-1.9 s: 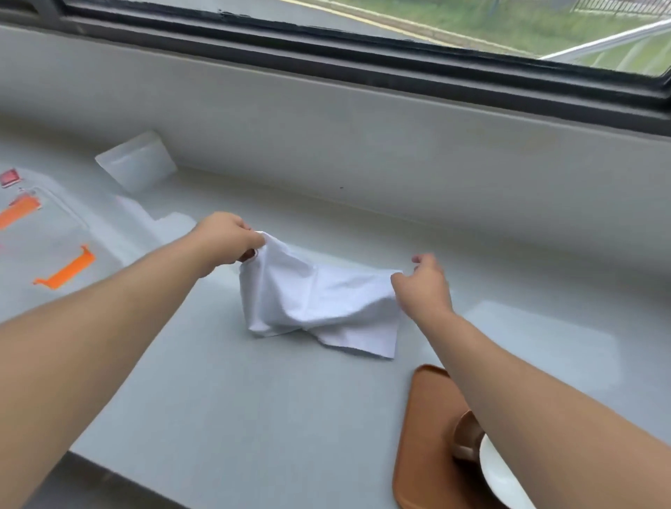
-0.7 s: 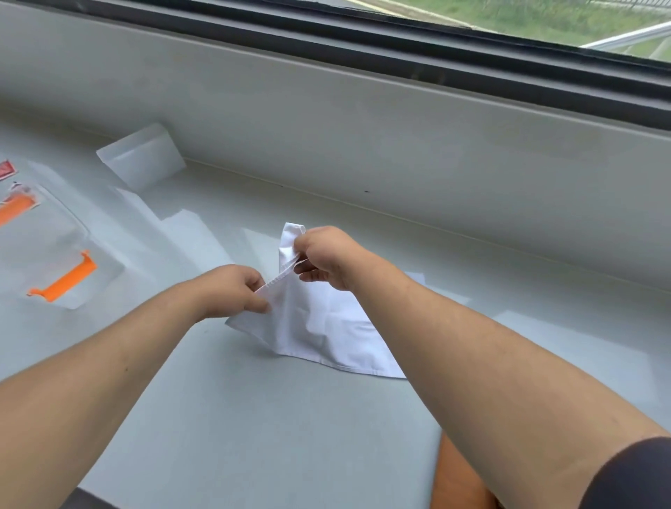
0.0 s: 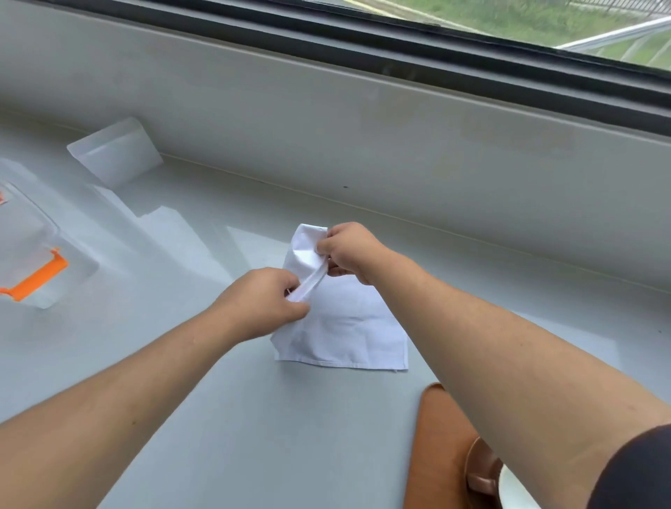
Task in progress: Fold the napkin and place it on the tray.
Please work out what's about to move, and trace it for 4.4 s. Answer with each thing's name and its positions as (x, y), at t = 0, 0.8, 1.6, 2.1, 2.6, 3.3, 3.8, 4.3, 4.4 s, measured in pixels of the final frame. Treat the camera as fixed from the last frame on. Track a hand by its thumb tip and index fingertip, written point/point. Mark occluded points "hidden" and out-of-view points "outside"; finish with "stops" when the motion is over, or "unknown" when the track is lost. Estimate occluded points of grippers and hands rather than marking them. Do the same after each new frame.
white cloth napkin: (338, 313) (362, 310) (360, 311) (356, 308) (352, 307) (355, 342) (358, 318) (361, 309) (360, 310)
left hand: (301, 304)/(280, 307) (397, 340)/(402, 331) (303, 305)/(317, 280) (284, 307)/(296, 301) (298, 331)/(295, 330) (309, 369)/(303, 371) (314, 300)/(293, 309) (324, 308)/(319, 303) (317, 302)/(308, 308)
right hand: (325, 253)/(320, 252) (415, 287)/(404, 273) (337, 376)/(347, 354) (312, 375)/(335, 357) (365, 372)/(356, 365) (384, 410)/(377, 369) (410, 313)/(415, 321) (407, 303)/(412, 308) (409, 304)/(411, 307)

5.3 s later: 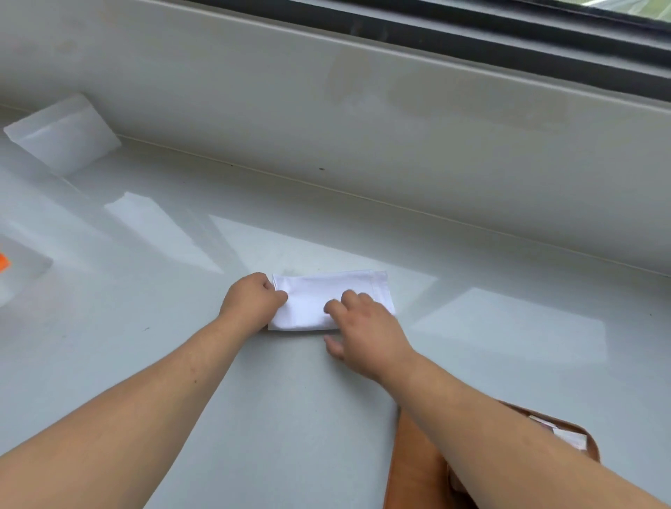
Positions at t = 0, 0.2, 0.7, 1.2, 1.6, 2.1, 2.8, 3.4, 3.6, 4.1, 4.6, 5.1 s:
white cloth napkin: (328, 300) (329, 307) (321, 355) (321, 378) (322, 354) (326, 351) (356, 344) (360, 345) (336, 358) (335, 360) (335, 354) (338, 340)
left hand: (274, 296)/(266, 299) (276, 316)/(275, 315) (254, 380)/(280, 335) (311, 419)/(318, 388) (307, 359)/(297, 380) (306, 351)/(283, 337) (355, 334)/(344, 317) (351, 340)/(349, 335) (321, 356)/(319, 356) (318, 386)/(320, 358) (320, 364)/(317, 359) (331, 329)/(319, 322)
right hand: (331, 337)/(336, 315) (332, 350)/(328, 327) (352, 377)/(338, 368) (341, 384)/(339, 380) (345, 351)/(363, 371) (347, 345)/(363, 348) (379, 335)/(381, 336) (376, 359)/(380, 353) (361, 371)/(366, 374) (353, 373)/(354, 366) (358, 382)/(363, 378) (349, 335)/(352, 327)

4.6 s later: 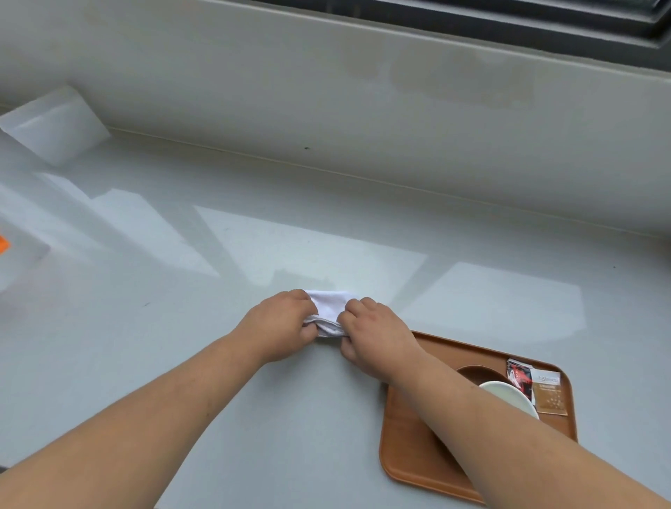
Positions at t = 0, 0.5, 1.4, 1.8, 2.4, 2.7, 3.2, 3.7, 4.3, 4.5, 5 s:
white cloth napkin: (328, 314) (330, 303) (334, 292) (332, 294) (428, 304) (548, 345) (571, 444) (560, 454) (558, 444) stops
left hand: (315, 323)/(312, 321) (323, 294)/(311, 289) (330, 296)/(315, 281) (329, 293)/(305, 283) (437, 295)/(424, 279) (555, 329)/(547, 312) (573, 420)/(561, 392) (562, 430)/(547, 400) (546, 411)/(545, 402) (546, 404)/(551, 394) (567, 411)/(565, 396)
right hand: (351, 337)/(356, 334) (340, 296)/(343, 291) (344, 293)/(348, 283) (346, 293)/(359, 294) (426, 325)/(428, 325) (543, 366)/(544, 369) (576, 466)/(593, 479) (563, 467)/(595, 488) (550, 485)/(563, 462) (548, 492)/(557, 451) outside/(557, 473)

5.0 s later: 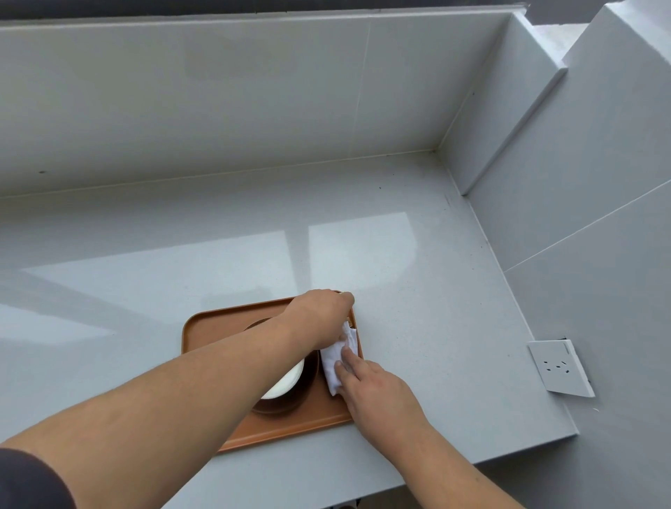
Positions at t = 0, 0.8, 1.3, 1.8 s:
left hand: (341, 325)/(339, 313) (334, 347)/(335, 333) (345, 349)/(344, 327) (337, 345)/(338, 329)
right hand: (355, 412)/(345, 379) (343, 398)/(343, 363) (339, 377)/(343, 372) (338, 375)/(343, 378)

